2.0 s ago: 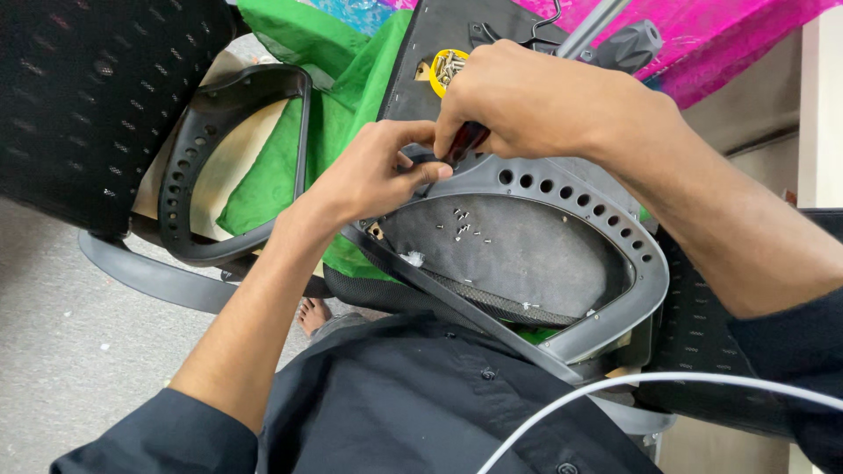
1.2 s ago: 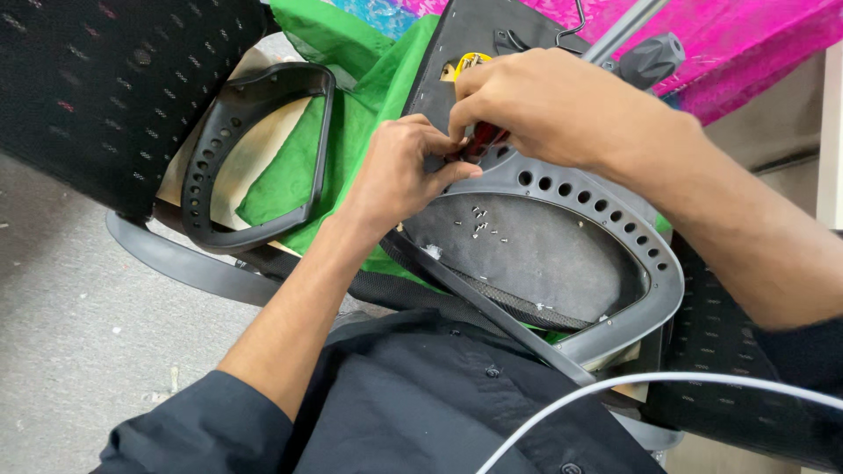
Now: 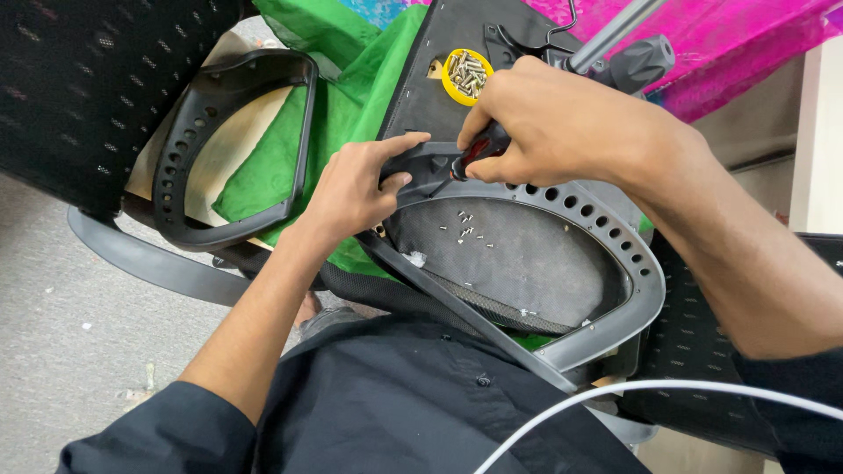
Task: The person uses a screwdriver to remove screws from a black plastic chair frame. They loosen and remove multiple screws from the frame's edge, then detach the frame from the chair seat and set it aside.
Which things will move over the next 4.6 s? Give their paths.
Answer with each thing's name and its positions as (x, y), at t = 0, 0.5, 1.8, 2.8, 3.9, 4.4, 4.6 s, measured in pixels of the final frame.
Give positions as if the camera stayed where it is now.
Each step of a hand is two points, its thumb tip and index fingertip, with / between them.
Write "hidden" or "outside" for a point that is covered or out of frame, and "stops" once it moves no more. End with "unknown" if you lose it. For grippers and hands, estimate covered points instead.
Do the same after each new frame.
red and black screwdriver: (474, 154) (488, 148) (438, 175) (390, 177) (391, 151) (387, 175) (389, 176)
black plastic armrest frame with holes: (541, 194) (542, 191) (562, 197) (522, 188) stops
left hand: (406, 184)/(426, 133) (407, 184)/(425, 133) (341, 185)/(361, 200) (348, 189)/(358, 219) stops
right hand: (480, 168)/(467, 147) (507, 162)/(455, 156) (446, 197)/(433, 162) (417, 166)/(374, 180) (380, 182)/(395, 167) (397, 199)/(378, 176) (403, 197)/(375, 182)

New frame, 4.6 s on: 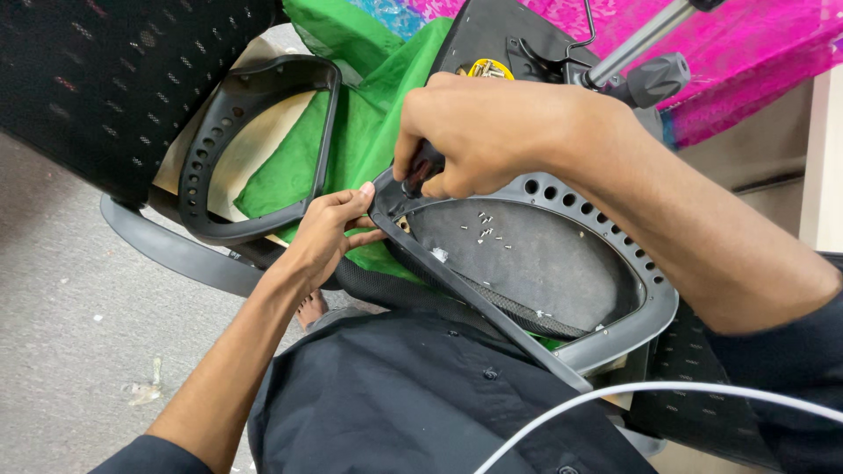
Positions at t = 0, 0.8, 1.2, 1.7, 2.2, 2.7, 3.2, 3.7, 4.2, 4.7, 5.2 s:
red and black screwdriver: (419, 169) (426, 154) (422, 163) (420, 163) (416, 157) (430, 169) (448, 186) (439, 165) (423, 187) (435, 192) (452, 203)
black plastic armrest frame with holes: (541, 191) (543, 190) (542, 188) (540, 189) (537, 191) (539, 192) (541, 204) (529, 209) (567, 193) (546, 186) (546, 190)
left hand: (368, 185)/(380, 209) (366, 182)/(383, 200) (366, 182)/(380, 203) (363, 185)/(379, 201) (362, 186)/(377, 202) (365, 180)/(382, 208) (389, 188)/(404, 221) (384, 182)/(404, 226) (389, 181)/(392, 219) (390, 179)/(391, 219) (397, 190)/(389, 231)
right hand: (432, 189)/(404, 174) (407, 182)/(414, 157) (428, 188)/(413, 159) (431, 186)/(412, 160) (437, 173)/(390, 178) (463, 155)/(388, 147) (443, 167)/(472, 173) (423, 191)/(422, 151) (414, 101)/(422, 160) (413, 126)/(445, 192) (455, 165)/(455, 218)

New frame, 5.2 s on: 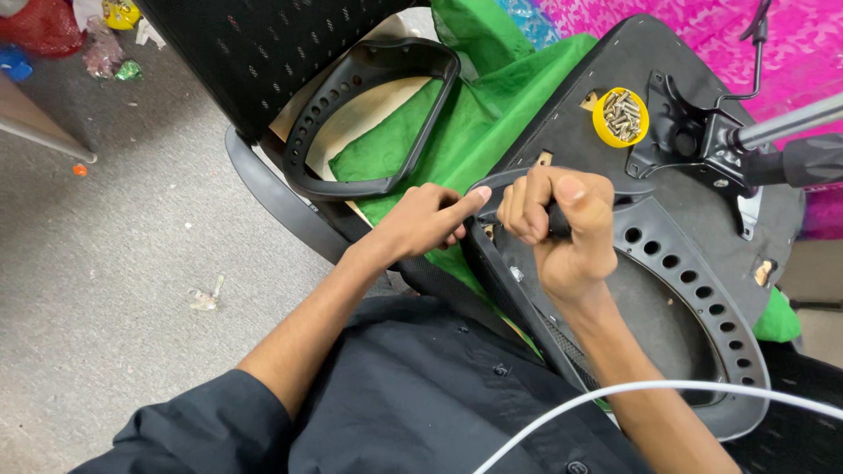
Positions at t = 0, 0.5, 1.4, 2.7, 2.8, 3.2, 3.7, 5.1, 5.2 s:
red and black screwdriver: (548, 221) (556, 195) (554, 177) (566, 200) (572, 188) (568, 186) (564, 179) (558, 165) (552, 159)
left hand: (484, 194)/(460, 232) (512, 251)/(515, 201) (510, 212)/(515, 197) (522, 237)/(508, 215) (522, 240)/(514, 213) (508, 225)/(514, 200) (523, 215)/(516, 185) (461, 188)/(463, 155) (460, 186)/(463, 169)
right hand: (569, 183)/(543, 238) (588, 152)/(560, 215) (583, 130)/(551, 197) (597, 163)/(558, 224) (607, 158)/(570, 222) (607, 141)/(554, 212) (637, 127)/(569, 178) (559, 186)/(555, 167) (554, 177)/(546, 161)

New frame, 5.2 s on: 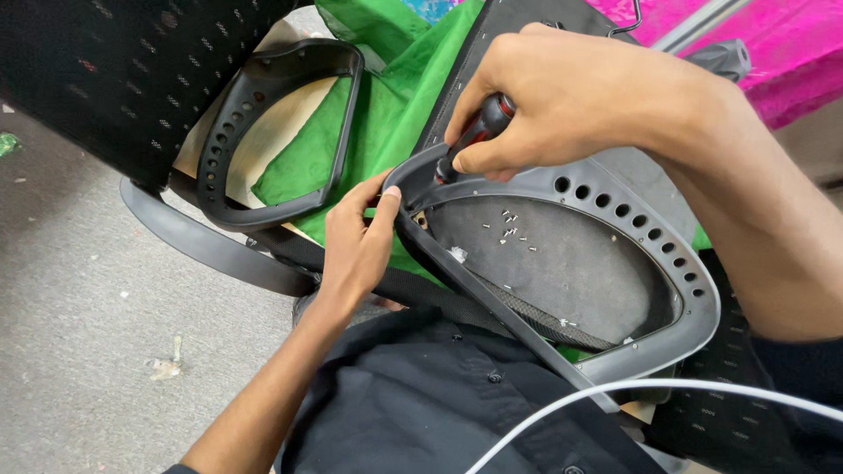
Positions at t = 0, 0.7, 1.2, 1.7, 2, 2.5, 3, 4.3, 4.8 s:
red and black screwdriver: (466, 145) (436, 157) (452, 166) (583, 174) (624, 215) (603, 217) (580, 203) (543, 191) (541, 191)
black plastic armrest frame with holes: (572, 188) (567, 191) (568, 193) (572, 195) (582, 190) (586, 190) (582, 183) (560, 206) (558, 205)
left hand: (393, 189)/(393, 171) (386, 186)/(388, 172) (389, 183)/(389, 169) (409, 207)/(405, 209) (427, 207)/(437, 206) (452, 218)/(464, 227) (445, 210)/(457, 216) (440, 210)/(454, 214) (437, 210)/(452, 214)
right hand: (472, 162)/(463, 147) (444, 176)/(419, 159) (495, 169)/(440, 173) (601, 203)/(590, 162) (633, 239)/(634, 200) (615, 238)/(615, 204) (594, 227)/(587, 187) (566, 201)/(546, 170) (574, 202)/(535, 179)

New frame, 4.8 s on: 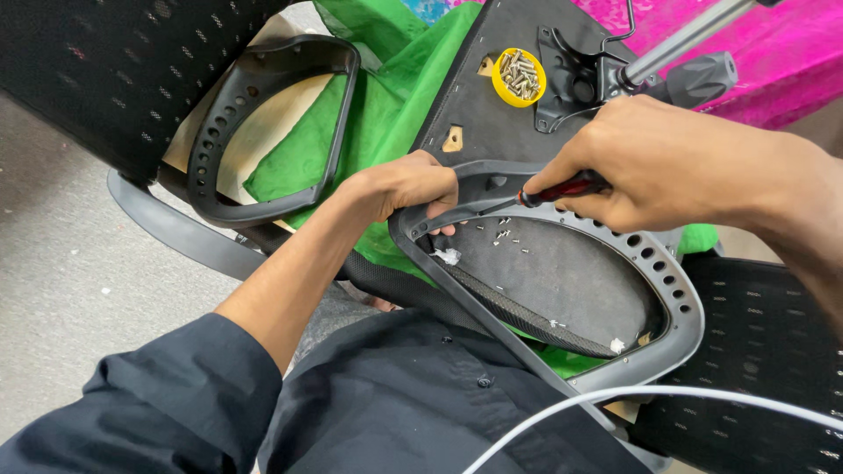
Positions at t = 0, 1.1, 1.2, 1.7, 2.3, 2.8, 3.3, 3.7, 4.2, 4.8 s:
red and black screwdriver: (537, 196) (547, 194) (548, 193) (537, 198) (529, 206) (524, 203) (538, 193) (548, 185) (615, 173) (647, 245)
black plastic armrest frame with holes: (553, 211) (570, 212) (572, 213) (559, 219) (534, 190) (533, 187) (571, 210) (570, 214) (577, 212) (572, 160)
left hand: (432, 212)/(447, 216) (433, 214)/(448, 220) (433, 213)/(446, 221) (430, 214)/(441, 220) (430, 212)/(439, 218) (432, 212)/(443, 219) (434, 212)/(446, 218) (432, 210)/(442, 216) (453, 207)/(455, 205) (354, 209)/(399, 195)
right hand: (570, 209)/(532, 184) (571, 200)/(528, 149) (573, 201)/(537, 147) (565, 210)/(540, 186) (557, 219)/(523, 199) (571, 217)/(522, 204) (559, 188)/(569, 164) (560, 191)/(560, 157) (655, 160)/(653, 135) (717, 222)/(709, 236)

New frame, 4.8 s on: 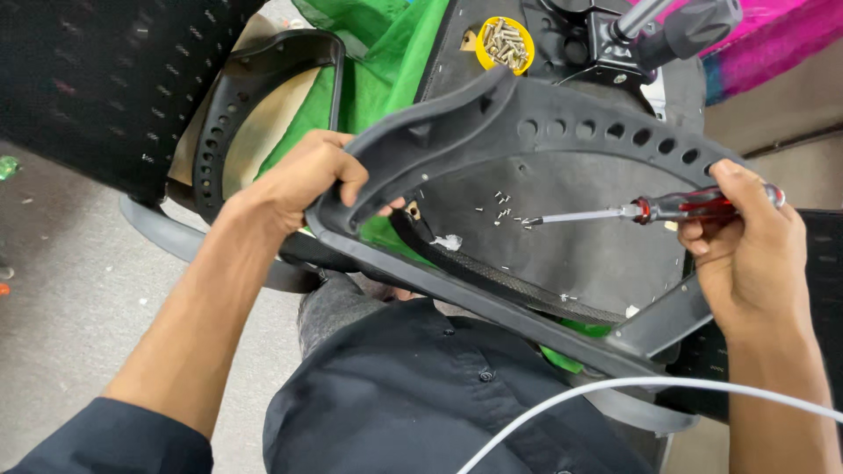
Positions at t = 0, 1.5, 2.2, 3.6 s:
red and black screwdriver: (652, 209) (466, 163) (491, 174) (568, 181)
black plastic armrest frame with holes: (569, 129) (250, 87) (244, 90) (244, 90)
left hand: (347, 197)/(392, 180) (227, 202)/(225, 169) (243, 112)/(246, 100) (361, 79)/(378, 163)
right hand: (725, 178)/(718, 194) (513, 162)/(512, 172) (538, 168)/(536, 180) (692, 209)/(623, 260)

